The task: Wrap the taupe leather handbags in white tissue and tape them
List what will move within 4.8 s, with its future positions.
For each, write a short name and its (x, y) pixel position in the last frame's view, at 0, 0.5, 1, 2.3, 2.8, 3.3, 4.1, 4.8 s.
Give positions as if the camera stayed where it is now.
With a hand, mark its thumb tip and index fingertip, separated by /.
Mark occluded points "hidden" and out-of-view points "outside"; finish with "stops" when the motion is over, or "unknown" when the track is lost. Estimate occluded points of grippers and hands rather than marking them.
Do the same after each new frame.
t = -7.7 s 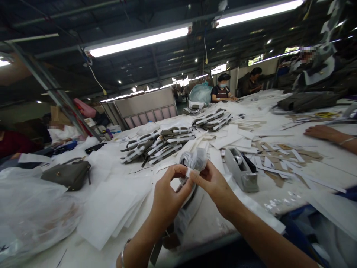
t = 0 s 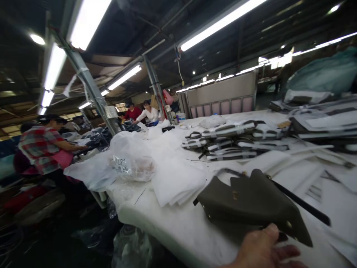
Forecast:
taupe leather handbag with gold clasp: (252, 204) (250, 208) (244, 218) (237, 217) (237, 217) (237, 217) (237, 217) (241, 214)
white tissue sheet: hidden hidden hidden hidden (170, 180) (169, 177) (233, 221) (254, 203)
left hand: (270, 221)/(280, 231) (231, 227)/(235, 202) (238, 253)/(248, 226) (236, 252)/(251, 242) (242, 261)/(248, 240) (241, 262)/(247, 241) (237, 256)/(241, 239) (224, 236)/(251, 241)

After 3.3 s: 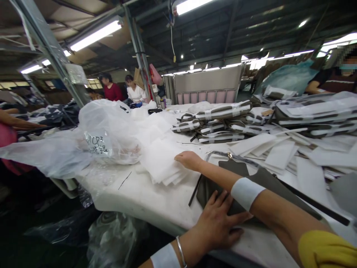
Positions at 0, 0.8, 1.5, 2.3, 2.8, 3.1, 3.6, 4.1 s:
white tissue sheet: (164, 159) (249, 197) (265, 178) (242, 189) (244, 190) (250, 187) stops
left hand: (248, 234)/(253, 214) (240, 229)/(244, 214) (225, 213)/(254, 214) (225, 218)/(249, 215) (252, 230)/(263, 225) (247, 205)/(250, 188) (241, 204)/(241, 186) (241, 205)/(244, 189)
right hand: (181, 160)/(176, 161) (269, 189)/(250, 172) (255, 191)/(251, 191) (254, 210)/(236, 187) (253, 210)/(236, 190) (253, 210)/(238, 188) (258, 208)/(247, 197) (259, 206)/(248, 199)

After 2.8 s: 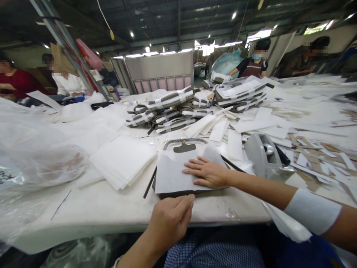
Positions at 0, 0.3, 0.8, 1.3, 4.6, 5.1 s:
white tissue sheet: (185, 170) (189, 166) (190, 166) (190, 165) (190, 163) (195, 167)
left hand: (189, 202)/(197, 194) (190, 181)/(192, 166) (187, 182)/(187, 166) (188, 182)/(189, 168) (187, 176)/(193, 170) (193, 187)/(195, 168)
right hand: (195, 183)/(183, 171) (196, 183)/(185, 168) (198, 180)/(191, 174) (199, 178)/(193, 175) (192, 163)/(194, 155) (192, 160)/(196, 157)

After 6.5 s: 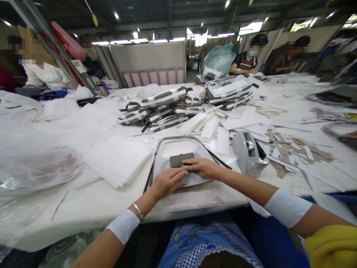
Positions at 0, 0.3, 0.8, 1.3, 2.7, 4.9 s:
left hand: (183, 182)/(186, 173) (183, 185)/(190, 183) (184, 189)/(190, 182) (183, 189)/(191, 182) (183, 191)/(188, 183) unknown
right hand: (193, 169)/(182, 168) (191, 170)/(182, 170) (185, 172)/(185, 173) (184, 172)/(185, 170) (197, 175)/(183, 168) outside

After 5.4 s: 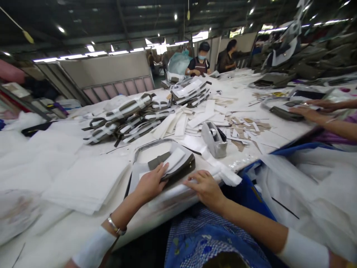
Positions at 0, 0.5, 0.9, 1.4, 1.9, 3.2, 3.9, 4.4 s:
white tissue sheet: (161, 168) (160, 169) (158, 171) (159, 170) (159, 170) (157, 175) (155, 173) (159, 172)
flat white foam strip: (164, 169) (163, 168) (162, 171) (164, 171) (163, 171) (159, 174) (156, 173) (160, 173)
white foam roll: (177, 191) (185, 171) hidden hidden hidden hidden hidden hidden
left hand: (164, 180)/(168, 164) (167, 183)/(168, 164) (162, 183)/(169, 167) (167, 178)/(176, 164) (169, 177)/(176, 164) (164, 183)/(170, 167) (164, 180)/(165, 164) (164, 183)/(170, 166)
right hand: (194, 186)/(183, 184) (181, 182)/(173, 179) (184, 166)/(176, 163) (190, 168)/(183, 167) (193, 167)/(191, 162) (217, 164)/(213, 162) (195, 181)/(191, 171) (182, 180)/(175, 181)

